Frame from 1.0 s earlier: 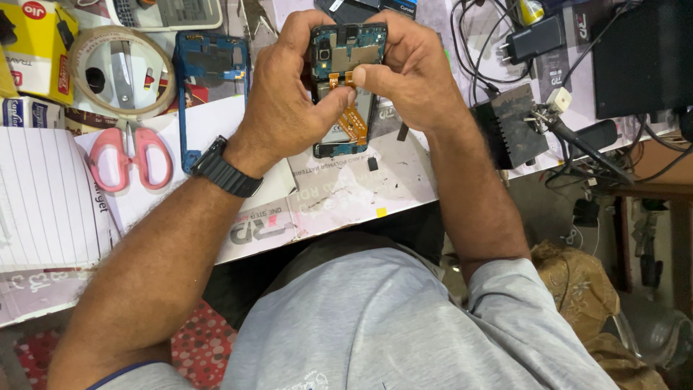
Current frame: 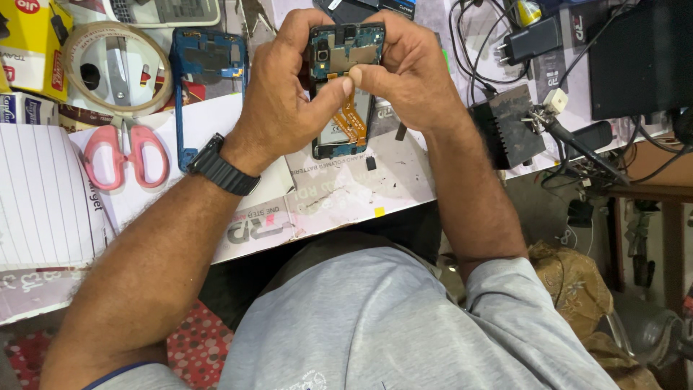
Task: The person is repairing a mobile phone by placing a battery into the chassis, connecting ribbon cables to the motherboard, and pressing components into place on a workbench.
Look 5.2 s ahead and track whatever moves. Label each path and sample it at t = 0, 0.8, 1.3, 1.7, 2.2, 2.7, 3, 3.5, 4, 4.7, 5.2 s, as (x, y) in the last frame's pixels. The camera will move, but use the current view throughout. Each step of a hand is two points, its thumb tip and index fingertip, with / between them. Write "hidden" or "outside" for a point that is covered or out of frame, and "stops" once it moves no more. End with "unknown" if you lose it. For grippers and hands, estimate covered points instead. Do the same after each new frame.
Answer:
left hand: (345, 79)/(331, 34) (344, 71)/(331, 32) (343, 70)/(328, 37) (342, 69)/(331, 30) (324, 56)/(323, 22) (340, 66)/(331, 29) (341, 66)/(333, 28) (338, 67)/(332, 31) (338, 70)/(332, 32) (337, 71)/(332, 32) (342, 76)/(335, 39)
right hand: (351, 74)/(352, 48) (353, 73)/(354, 50) (351, 71)/(351, 46) (351, 71)/(352, 48) (369, 90)/(344, 35) (366, 79)/(351, 41) (363, 68)/(351, 44) (362, 68)/(351, 45) (364, 68)/(356, 48) (363, 70)/(353, 47) (373, 80)/(362, 64)

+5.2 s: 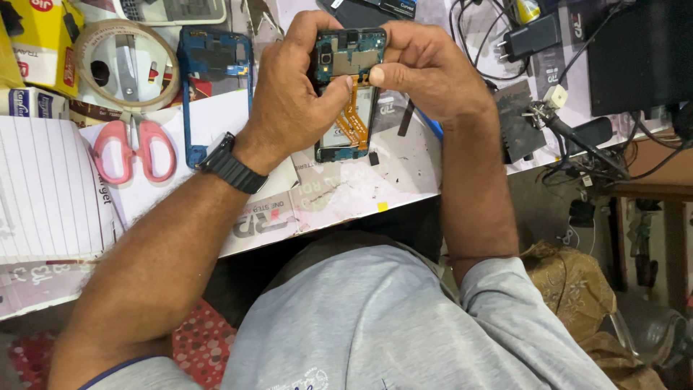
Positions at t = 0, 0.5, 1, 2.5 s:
right hand: (376, 77)/(365, 62) (369, 76)/(362, 56) (366, 72)/(359, 52) (361, 75)/(354, 54)

